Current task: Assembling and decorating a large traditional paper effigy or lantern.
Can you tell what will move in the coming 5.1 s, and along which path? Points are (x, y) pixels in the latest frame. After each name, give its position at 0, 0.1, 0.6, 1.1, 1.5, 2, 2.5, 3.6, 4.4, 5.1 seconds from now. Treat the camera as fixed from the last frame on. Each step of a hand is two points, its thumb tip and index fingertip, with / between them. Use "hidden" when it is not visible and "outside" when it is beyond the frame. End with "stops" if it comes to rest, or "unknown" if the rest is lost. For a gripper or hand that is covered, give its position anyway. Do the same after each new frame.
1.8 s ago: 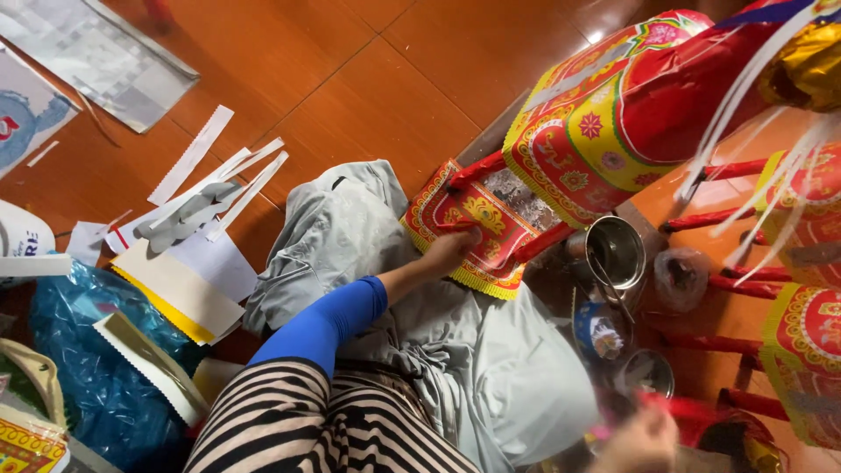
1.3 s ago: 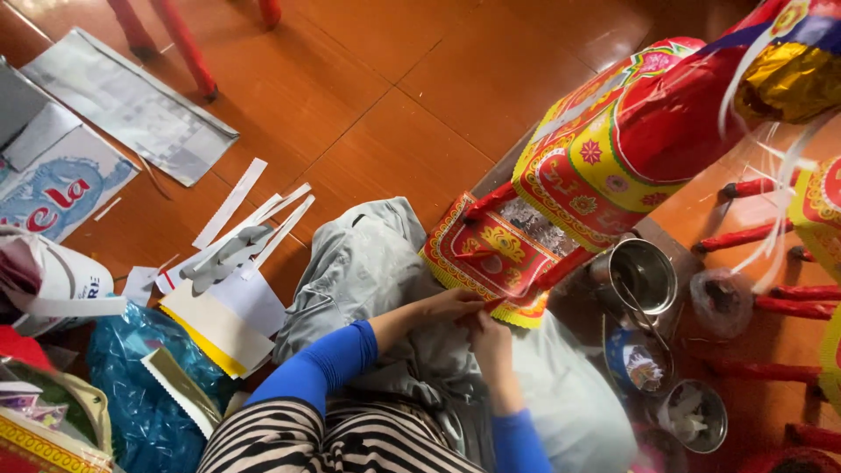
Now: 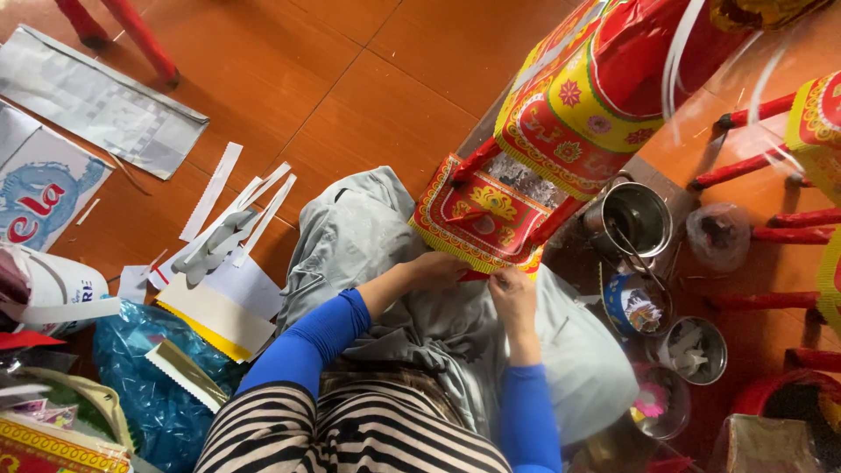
small folded red paper cone: (473, 276) (477, 275) (461, 242) (460, 241) (459, 230) (453, 231) (463, 224) (473, 253) (470, 274) (465, 275)
left hand: (465, 274)/(475, 272) (463, 274)/(468, 272) (454, 240)/(460, 235) (455, 238)/(450, 240) (455, 232)/(454, 232) (457, 233)/(453, 236) (459, 225)/(453, 229) (468, 251)/(476, 239) (463, 271)/(470, 273) (463, 267)/(475, 276)
right hand: (490, 278)/(494, 275) (495, 278)/(498, 273) (506, 269)/(510, 267) (503, 273)/(503, 271) (535, 264)/(533, 260) (606, 228)/(620, 224) (606, 209)/(602, 207) (509, 282)/(511, 266) (486, 296)/(480, 278) (490, 299)/(482, 285)

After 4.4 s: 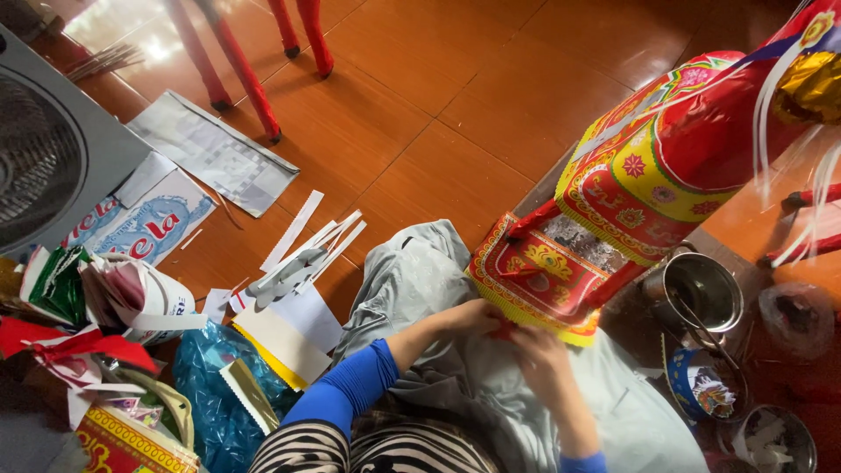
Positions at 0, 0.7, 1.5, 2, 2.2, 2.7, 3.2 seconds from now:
small folded red paper cone: (503, 330) (499, 331) (501, 327) (498, 320) (495, 310) (487, 291) (481, 294)
left hand: (496, 327)/(503, 329) (497, 322)/(508, 333) (505, 321)/(508, 331) (504, 313)/(508, 322) (497, 306)/(501, 314) (483, 293)/(491, 290) (474, 294)/(482, 291)
right hand: (520, 354)/(514, 334) (524, 357)/(517, 341) (533, 347)/(531, 341) (541, 344)/(540, 336) (549, 340)/(548, 331) (659, 387)/(664, 378) outside

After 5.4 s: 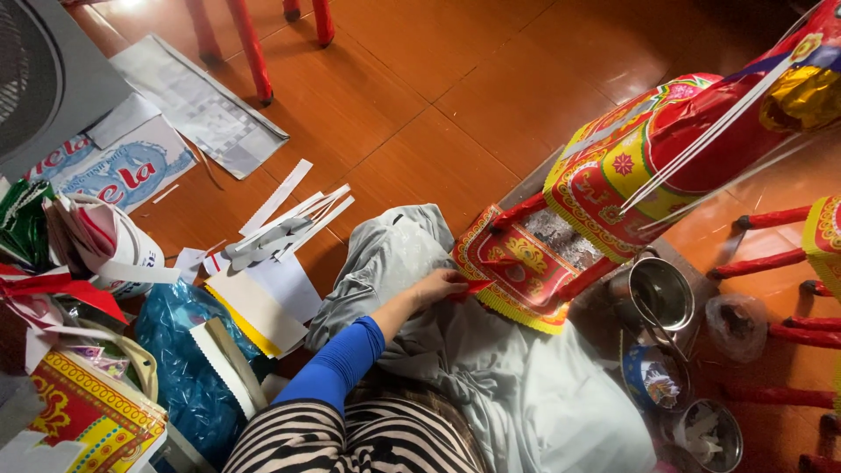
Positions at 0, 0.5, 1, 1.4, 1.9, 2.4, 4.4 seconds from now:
small folded red paper cone: (470, 288) (473, 286) (477, 274) (515, 300) (517, 296) (507, 294) (476, 284)
left hand: (468, 285)/(472, 288) (468, 283)/(472, 284) (477, 286)/(484, 280) (498, 310)/(509, 307) (500, 307)/(511, 305) (494, 305)/(505, 300) (468, 294)/(474, 293)

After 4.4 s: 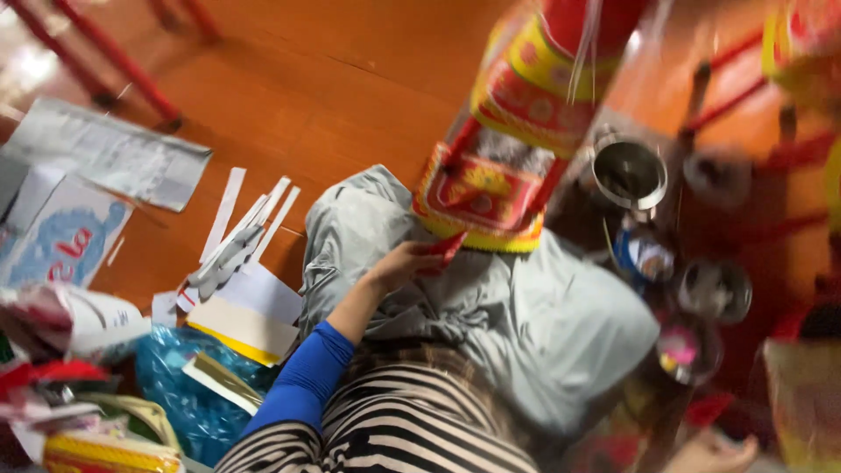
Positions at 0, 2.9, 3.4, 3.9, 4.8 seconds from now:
small folded red paper cone: (447, 247) (427, 267) (428, 257) (437, 241) (459, 252)
left hand: (441, 260)/(448, 256) (429, 273)/(436, 269) (429, 266)/(436, 262) (436, 255)/(446, 250) (446, 269)/(456, 260)

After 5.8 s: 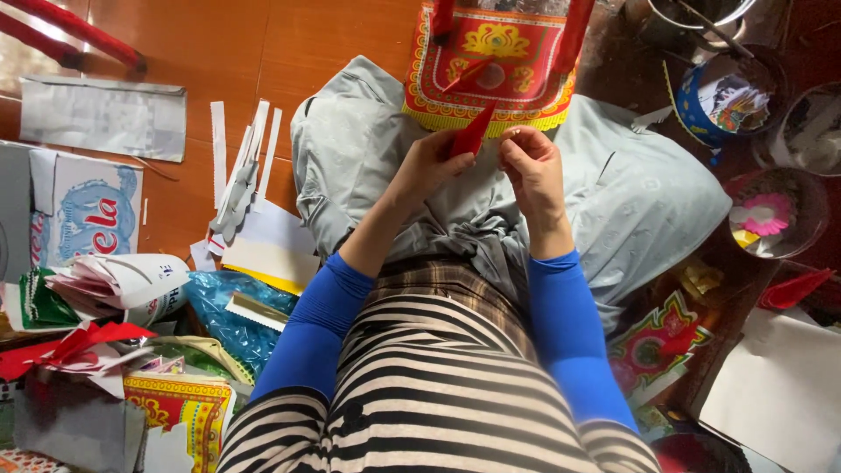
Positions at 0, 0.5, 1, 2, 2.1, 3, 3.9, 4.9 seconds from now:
small folded red paper cone: (472, 133) (476, 132) (475, 141) (490, 143) (490, 142) (493, 165) (476, 177) (487, 182)
left hand: (472, 157)/(472, 135) (469, 156)/(477, 137) (462, 156)/(478, 149) (487, 159)/(484, 146) (484, 156)/(483, 145) (481, 175)/(488, 165) (466, 186)/(476, 179) (471, 214)/(489, 199)
right hand: (508, 143)/(510, 132) (510, 147)/(508, 128) (494, 159)/(497, 133) (490, 143)/(520, 92) (487, 144)/(516, 92) (491, 165)/(510, 114) (490, 167)/(505, 122) (508, 159)/(519, 125)

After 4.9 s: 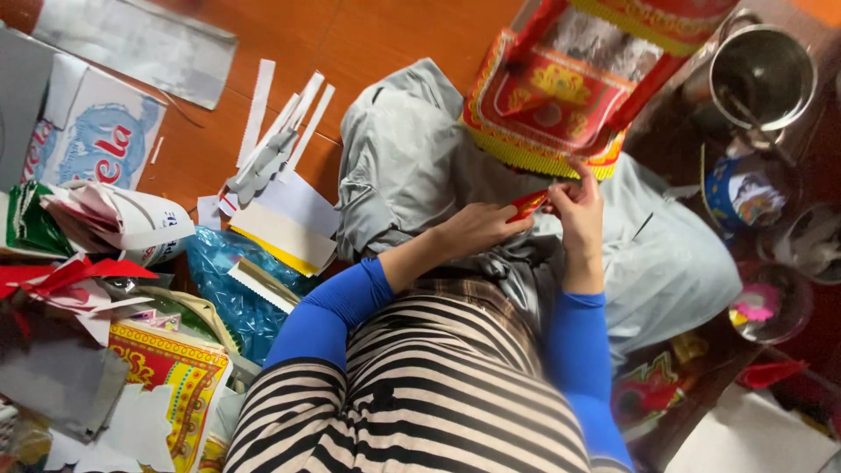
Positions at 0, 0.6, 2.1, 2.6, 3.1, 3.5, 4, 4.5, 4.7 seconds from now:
small folded red paper cone: (528, 205) (512, 97) (494, 106) (480, 123) (478, 120) (459, 115) (463, 117) (460, 111) (448, 104)
wooden glue brush stick: (760, 129) hidden (807, 127) (829, 114) (813, 165) (691, 162) (549, 157) (543, 156) (535, 156)
left hand: (508, 232)/(531, 221) (504, 136)/(524, 116) (496, 135)/(491, 130) (485, 146)/(477, 143) (484, 140)/(478, 139) (474, 135)/(478, 133) (471, 141)/(480, 139) (468, 131)/(477, 132) (460, 124)/(470, 122)
right hand: (552, 188)/(569, 159) (614, 205)/(619, 187) (773, 181)/(787, 164) (776, 167)/(787, 162) (783, 199)/(786, 189) (717, 239)/(712, 223) (559, 227)/(556, 209) (555, 222)/(546, 209) (557, 219)/(547, 203)

